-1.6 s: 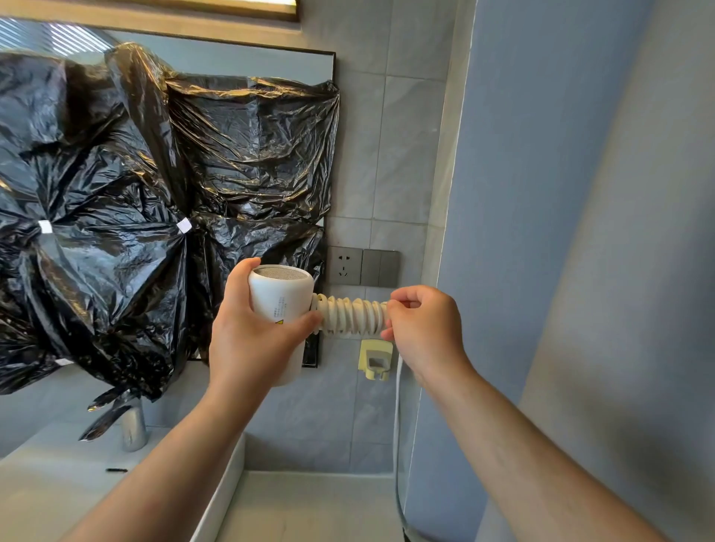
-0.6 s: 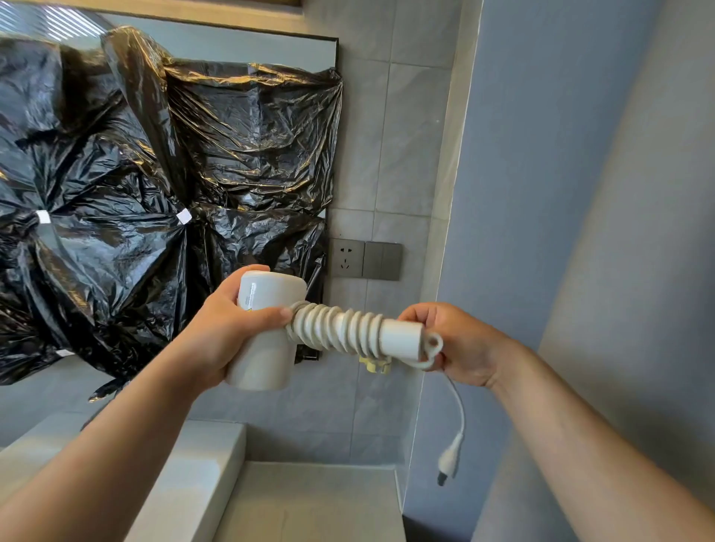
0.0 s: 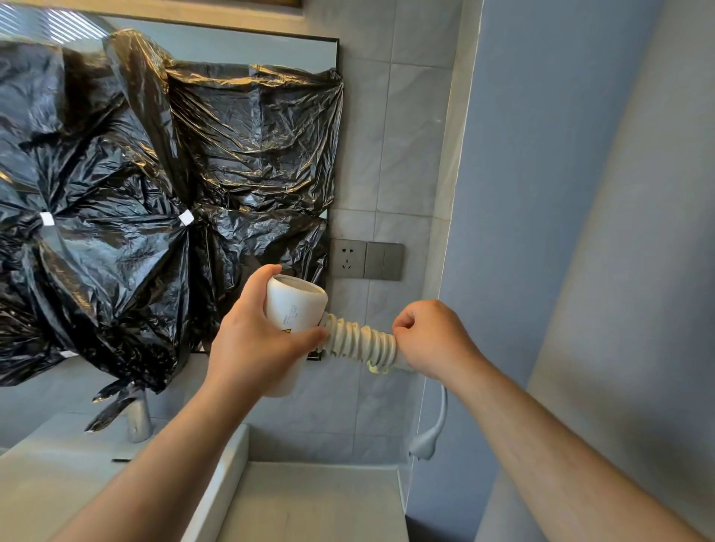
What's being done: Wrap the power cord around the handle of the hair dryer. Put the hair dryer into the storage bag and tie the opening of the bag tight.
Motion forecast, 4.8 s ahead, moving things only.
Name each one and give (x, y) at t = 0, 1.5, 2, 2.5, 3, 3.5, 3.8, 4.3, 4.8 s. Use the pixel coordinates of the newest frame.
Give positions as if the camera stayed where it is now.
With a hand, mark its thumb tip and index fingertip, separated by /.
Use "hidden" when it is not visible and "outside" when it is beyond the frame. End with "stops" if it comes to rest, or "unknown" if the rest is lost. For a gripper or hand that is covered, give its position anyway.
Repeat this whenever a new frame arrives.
white corded hair dryer: (326, 335) (359, 371) (344, 383) (344, 381) (333, 386) (333, 371) (331, 357) (331, 358) (306, 377)
left hand: (328, 329)/(282, 263) (353, 348)/(357, 369) (352, 353)/(365, 338) (341, 346)/(355, 338) (328, 353)/(340, 347) (334, 350)/(324, 342) (330, 348)/(314, 337) (321, 350)/(312, 343) (308, 397)/(304, 373)
right hand: (409, 330)/(399, 339) (375, 306)/(380, 304) (361, 332)/(354, 297) (358, 332)/(352, 338) (351, 346)/(320, 379) (338, 364)/(354, 331) (338, 365)/(377, 317) (340, 374)/(375, 324) (317, 390)/(357, 328)

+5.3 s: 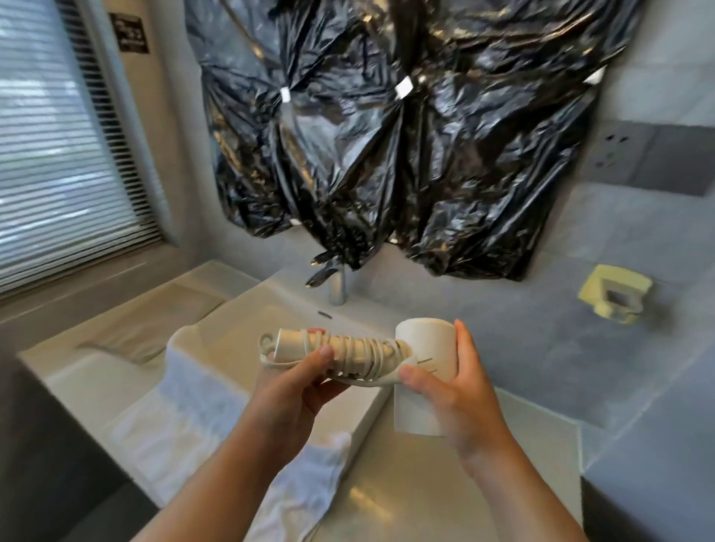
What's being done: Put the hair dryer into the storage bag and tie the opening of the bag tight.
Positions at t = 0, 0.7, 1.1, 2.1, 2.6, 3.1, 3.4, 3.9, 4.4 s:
white corded hair dryer: (389, 360) (186, 335) (139, 342) (116, 302) (132, 307) (131, 322) (115, 340) (129, 355) (139, 352)
beige drawstring storage bag: (154, 322) (154, 322) (154, 322) (154, 322) (154, 322) (154, 322) (156, 317) (145, 319) (125, 329)
left hand: (342, 361)/(336, 339) (124, 327)/(126, 331) (76, 347)/(79, 353) (68, 299)/(76, 306) (92, 292)/(102, 302) (107, 341)/(113, 336) (105, 340)/(102, 340) (116, 328)/(112, 329) (127, 337)/(121, 337)
right hand: (403, 376)/(452, 312) (186, 339)/(243, 301) (138, 340)/(191, 305) (111, 303)/(151, 297) (129, 309)/(166, 302) (123, 321)/(163, 318) (107, 339)/(143, 339) (117, 350)/(149, 366) (121, 342)/(152, 360)

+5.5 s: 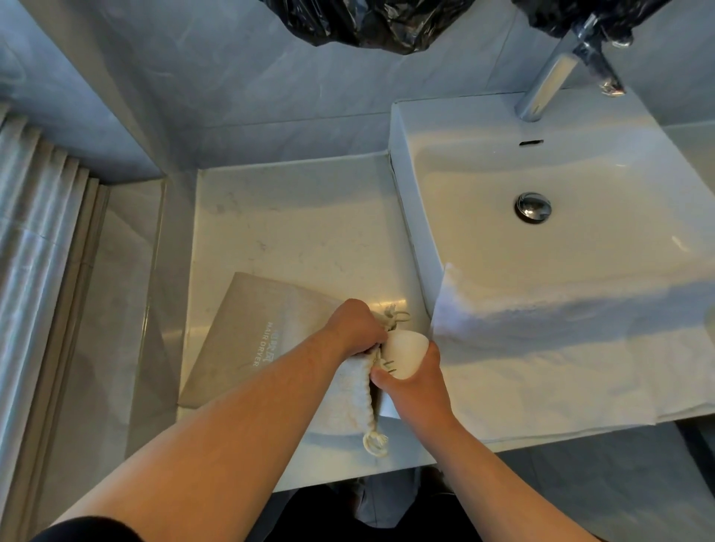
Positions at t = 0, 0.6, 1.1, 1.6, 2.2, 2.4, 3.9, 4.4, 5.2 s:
white corded hair dryer: (402, 353) (392, 349) (374, 349) (349, 359) (338, 367) (333, 368) hidden hidden hidden
beige drawstring storage bag: (285, 346) (288, 331) (279, 327) (273, 316) (275, 304) (301, 291) (306, 292) (307, 285) (308, 283)
left hand: (374, 340)/(374, 338) (329, 367)/(315, 369) (341, 413)/(332, 411) (311, 405)/(303, 407) (334, 391)/(300, 378) (323, 388)/(294, 362) (292, 336)/(293, 354) (300, 335)/(293, 342) (294, 310)/(293, 325)
right hand: (369, 372)/(412, 341) (352, 366)/(394, 328) (341, 353)/(392, 330) (369, 355)/(364, 321) (350, 377)/(355, 330) (348, 389)/(364, 346) (345, 312)/(356, 332) (336, 316)/(354, 327) (336, 306)/(345, 313)

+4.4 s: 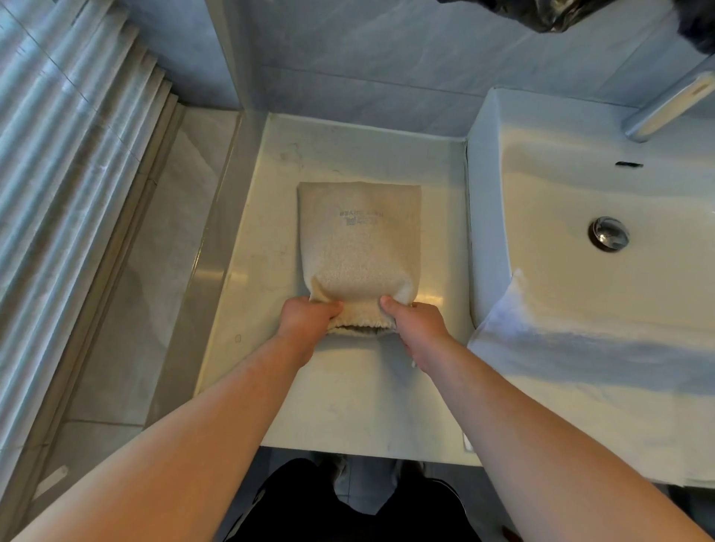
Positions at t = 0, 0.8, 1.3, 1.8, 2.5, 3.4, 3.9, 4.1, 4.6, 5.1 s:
beige drawstring storage bag: (360, 255) (361, 253) (362, 257) (362, 254) (359, 262) (365, 262) (379, 226) (408, 213) (512, 184) (626, 218)
left hand: (342, 303)/(334, 309) (344, 277)/(337, 291) (310, 329)/(309, 343) (266, 307)/(267, 327) (278, 301)/(264, 287) (370, 270)/(355, 262) (381, 253)/(368, 237) (430, 267)/(406, 239) (540, 317)/(522, 249) (524, 130)/(528, 142)
right hand: (383, 294)/(394, 309) (386, 284)/(392, 293) (403, 338)/(404, 345) (455, 334)/(450, 354) (457, 352)/(460, 353) (385, 276)/(393, 281) (427, 265)/(409, 270) (463, 247)/(442, 241) (623, 270)/(544, 234) outside/(668, 272)

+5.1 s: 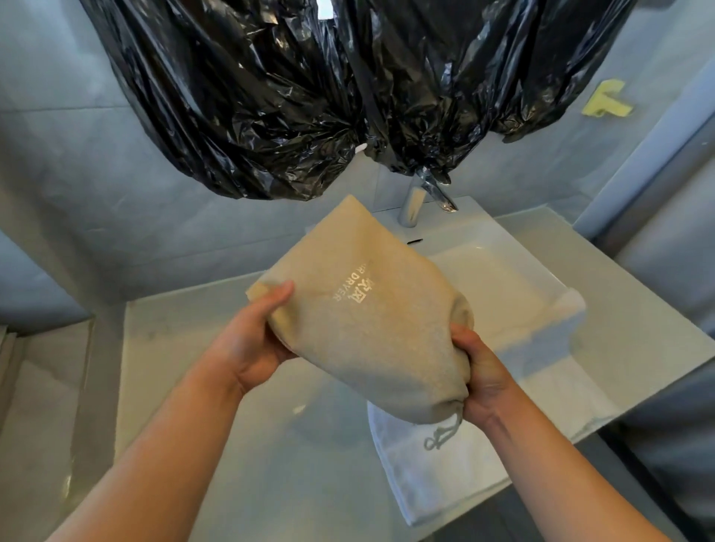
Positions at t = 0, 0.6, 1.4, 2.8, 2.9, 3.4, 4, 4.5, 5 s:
beige drawstring storage bag: (369, 313) (495, 299) (677, 292) (576, 229) (565, 228) (535, 236) (541, 231) (530, 234) (536, 229)
left hand: (292, 285)/(308, 282) (432, 279)/(430, 276) (627, 267)/(623, 266) (551, 234)/(549, 233) (544, 235)/(545, 233) (523, 244)/(518, 246) (553, 240)/(514, 233) (542, 243)/(505, 239) (544, 233)/(507, 232)
right hand: (450, 344)/(413, 329) (581, 320)/(530, 319) outside/(699, 308) (615, 219)/(598, 229) (602, 216)/(586, 225) (555, 218)/(546, 224) (569, 223)/(558, 228) (554, 222)/(547, 221) (574, 202)/(565, 198)

